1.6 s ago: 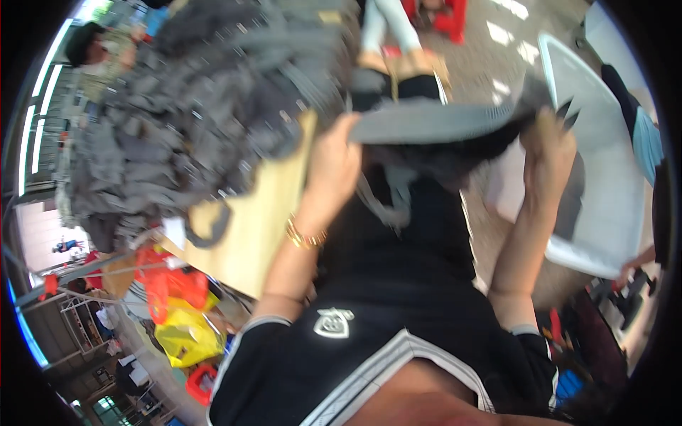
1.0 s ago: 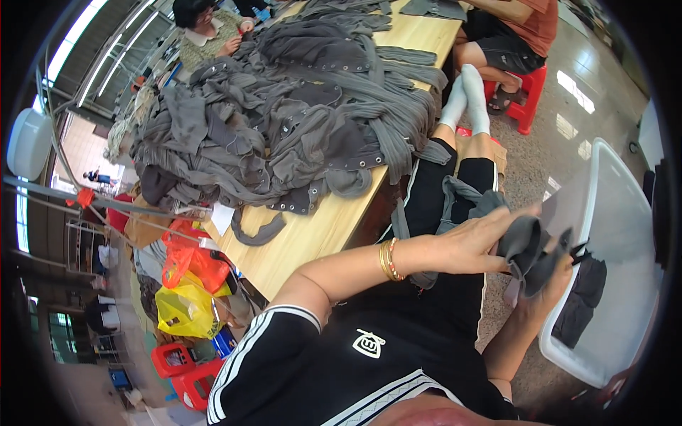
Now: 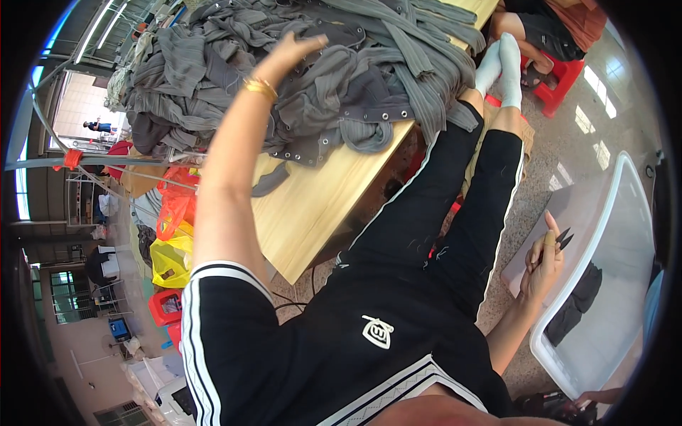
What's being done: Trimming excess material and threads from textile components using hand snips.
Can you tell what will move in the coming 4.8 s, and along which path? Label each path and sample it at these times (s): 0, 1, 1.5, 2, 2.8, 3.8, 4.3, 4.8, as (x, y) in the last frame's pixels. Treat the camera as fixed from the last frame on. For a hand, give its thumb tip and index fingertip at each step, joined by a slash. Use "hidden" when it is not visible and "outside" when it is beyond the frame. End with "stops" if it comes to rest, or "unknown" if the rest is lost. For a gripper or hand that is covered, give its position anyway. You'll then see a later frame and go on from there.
grey ribbed garment with hooks and eyelets: (320, 59) (314, 91) (283, 91) (430, 213) (441, 234) (379, 197) (521, 209) (506, 212)
black thread snips: (561, 242) (535, 238) (535, 236) (504, 240) hidden (441, 188) (558, 231) (638, 276)
left hand: (329, 36)/(312, 31) (343, 80)/(332, 72) (222, 15)/(232, 10) (362, 222)/(402, 188) (320, 169)/(329, 153) (318, 128)/(316, 121) (422, 158)/(428, 145) (402, 138)/(413, 127)
right hand: (553, 237)/(549, 219) (524, 231)/(513, 219) (524, 229)/(513, 217) (466, 258)/(485, 156) (576, 385)/(592, 355) (420, 192)/(418, 183) (644, 220)/(649, 184) (635, 266)/(634, 227)

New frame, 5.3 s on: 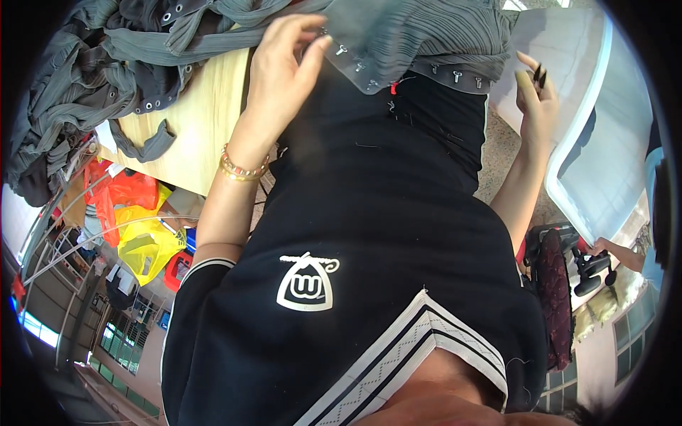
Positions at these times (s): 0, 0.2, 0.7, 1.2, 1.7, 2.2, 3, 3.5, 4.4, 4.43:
grey ribbed garment with hooks and eyelets: (410, 40) (410, 42) (434, 21) (417, 5) (411, 17) (396, 24) (389, 25) (388, 25) (373, 24) (372, 25)
black thread snips: (539, 78) (515, 58) (582, 55) (449, 31) (484, 11) (431, 28) (429, 22) (429, 26) (360, 30) (359, 32)
left hand: (326, 40)/(322, 21) (311, 24)/(319, 5) (302, 9)/(315, 0) outside (342, 11)/outside (318, 24)/(329, 2) (351, 34)/(350, 23) (343, 25)/(344, 19) (325, 37)/(319, 33) (325, 38)/(319, 34)
right hand: (516, 70)/(518, 54) (485, 50)/(493, 24) (553, 41)/(553, 28) (395, 41)/(397, 1) (429, 10)/(423, 7) (397, 30)/(396, 27) (401, 22)/(397, 4) (401, 32)/(399, 4) (360, 39)/(354, 17) (361, 41)/(353, 20)

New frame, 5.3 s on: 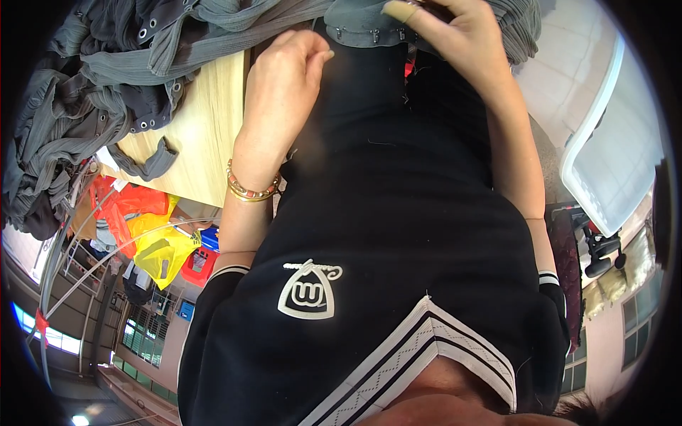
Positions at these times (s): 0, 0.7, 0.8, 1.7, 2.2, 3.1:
grey ribbed garment with hooks and eyelets: (384, 21) (404, 19) (403, 21) (386, 20) (393, 11) (396, 16)
black thread snips: (428, 6) (452, 16) (449, 24) (411, 30) (426, 32) (437, 33)
left hand: (328, 53)/(321, 51) (358, 28)/(362, 15) (357, 29)/(367, 15) (344, 22)/(337, 12) (337, 19)/(333, 11) outside
right hand: (390, 10)/outside (431, 25)/outside (424, 32)/(420, 6) (408, 39)/(404, 9) (418, 44)/(411, 9) (435, 48)/(424, 2)

